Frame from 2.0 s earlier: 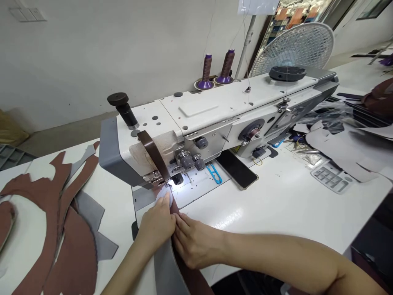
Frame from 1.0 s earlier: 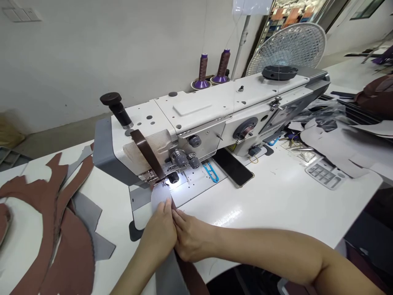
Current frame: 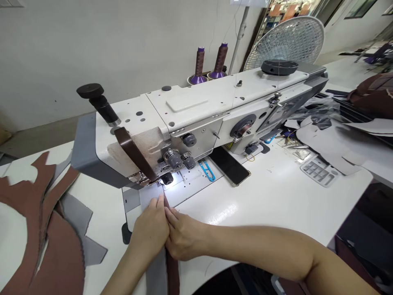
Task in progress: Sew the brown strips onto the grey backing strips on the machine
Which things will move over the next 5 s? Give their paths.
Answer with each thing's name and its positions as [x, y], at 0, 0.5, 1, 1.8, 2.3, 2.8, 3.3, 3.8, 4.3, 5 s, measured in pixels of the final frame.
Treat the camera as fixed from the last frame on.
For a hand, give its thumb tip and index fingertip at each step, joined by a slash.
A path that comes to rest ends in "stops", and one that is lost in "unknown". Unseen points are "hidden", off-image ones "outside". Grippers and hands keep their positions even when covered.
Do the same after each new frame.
long curved brown strip: [173, 266] [167, 259] [167, 209] [165, 201] hidden hidden hidden hidden hidden hidden
grey backing strip: [157, 269] [155, 265] [153, 194] [152, 193] [152, 189] [157, 186] [156, 189] [159, 189] [157, 187] [159, 190]
left hand: [159, 211]/[163, 197] [159, 210]/[166, 200] [157, 211]/[161, 195] [155, 209]/[163, 198] [155, 200]/[162, 194] [156, 201]/[163, 199] [160, 202]/[164, 200] [155, 198]/[160, 191] [154, 195]/[158, 190] [151, 194]/[157, 188]
right hand: [166, 237]/[164, 229] [164, 236]/[161, 226] [151, 262]/[158, 234] [161, 233]/[159, 222] [159, 224]/[157, 215] [162, 214]/[157, 206] [165, 219]/[160, 212] [164, 210]/[158, 201] [165, 206]/[158, 197] [165, 206]/[160, 197]

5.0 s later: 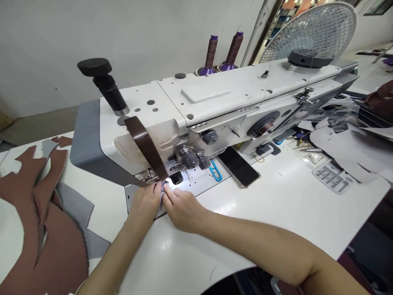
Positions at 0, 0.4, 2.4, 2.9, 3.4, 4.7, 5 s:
long curved brown strip: hidden hidden hidden outside outside [143, 252] [142, 253]
grey backing strip: [163, 187] [162, 188] hidden outside outside [158, 275] [157, 276]
right hand: [170, 205]/[163, 195] [170, 204]/[164, 195] [168, 210]/[161, 207] outside [127, 262]/[135, 257] [152, 238]/[151, 244] [151, 240]/[150, 243]

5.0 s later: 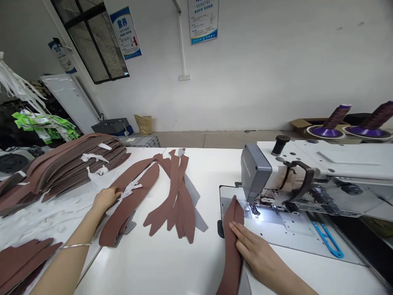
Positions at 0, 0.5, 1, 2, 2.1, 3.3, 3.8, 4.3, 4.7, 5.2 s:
long curved brown strip: [233, 250] [230, 260] [225, 278] [229, 275] [228, 274] [255, 281] [258, 277] [258, 276] [260, 280] [255, 275]
grey backing strip: [244, 280] [243, 293] outside [244, 294] [243, 292] outside outside outside outside outside
grey backing strip with brown reverse: [118, 185] [129, 168] [147, 182] [190, 214] [187, 215] [213, 235] [212, 230] [212, 229] [212, 229] [221, 234]
left hand: [120, 190]/[118, 191] [119, 165]/[120, 162] unknown
right hand: [245, 245]/[239, 249] [242, 246]/[237, 247] [236, 247]/[227, 237] [240, 246]/[240, 247] [240, 246]/[241, 247] [262, 252]/[259, 251] [265, 245]/[262, 245] [264, 242]/[262, 245] [264, 244]/[262, 243] [264, 246]/[262, 244]

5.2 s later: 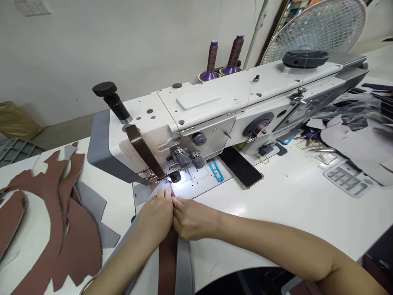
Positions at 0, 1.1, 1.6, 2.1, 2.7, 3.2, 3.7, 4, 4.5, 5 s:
long curved brown strip: [168, 254] [160, 253] [163, 249] [163, 246] [167, 244] [175, 243] [183, 245] [180, 242] [167, 234] [167, 225]
grey backing strip: [185, 262] [174, 264] [174, 264] [170, 270] hidden hidden hidden hidden hidden hidden
grey backing strip with brown reverse: [126, 244] [140, 270] [142, 268] [141, 271] [149, 260] [152, 194] [154, 192] [155, 190] [156, 187] [161, 188]
left hand: [162, 203]/[168, 191] [163, 205]/[168, 192] [164, 204]/[168, 191] [163, 206]/[170, 193] [164, 207]/[171, 191] [164, 208]/[170, 190] [163, 208]/[170, 192] [164, 206]/[170, 192] [163, 201]/[170, 189] [159, 205]/[165, 202]
right hand: [173, 218]/[174, 214] [172, 215]/[171, 212] [172, 215]/[171, 210] [172, 217]/[169, 212] [172, 216]/[170, 213] [173, 216]/[172, 215] [172, 214]/[173, 213] [172, 212]/[172, 211] [169, 211]/[168, 206] [168, 216]/[170, 209]

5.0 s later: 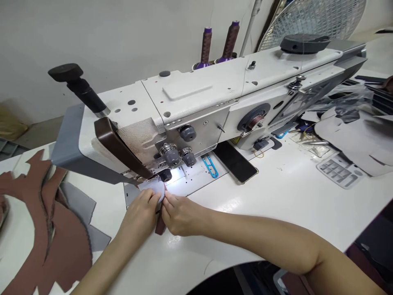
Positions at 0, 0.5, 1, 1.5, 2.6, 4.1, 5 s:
long curved brown strip: [160, 225] hidden hidden hidden hidden outside hidden
grey backing strip with brown reverse: [154, 187] [158, 188] [160, 187] [159, 184] hidden [113, 243] hidden
left hand: [152, 203]/[159, 200] [154, 200]/[161, 193] [153, 193]/[160, 186] [154, 190]/[160, 187] [149, 187]/[153, 188] [110, 267]/[125, 254] unknown
right hand: [161, 216]/[163, 208] [165, 209]/[162, 204] [164, 209]/[161, 204] [162, 207]/[158, 201] [163, 208]/[153, 196] [173, 212]/[157, 215] unknown

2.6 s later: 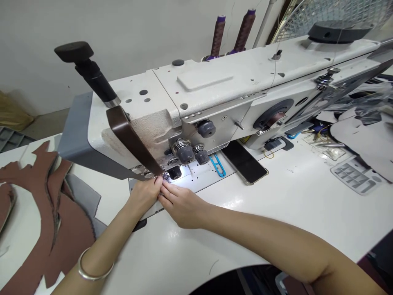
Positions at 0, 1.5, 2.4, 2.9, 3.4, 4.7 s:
curved brown strip with flared end: [49, 221] [49, 221] [49, 221] [49, 221] [49, 221] [135, 211]
left hand: [154, 183]/[158, 184] [115, 261]/[129, 249] unknown
right hand: [168, 205]/[158, 193] [179, 210]/[162, 212] unknown

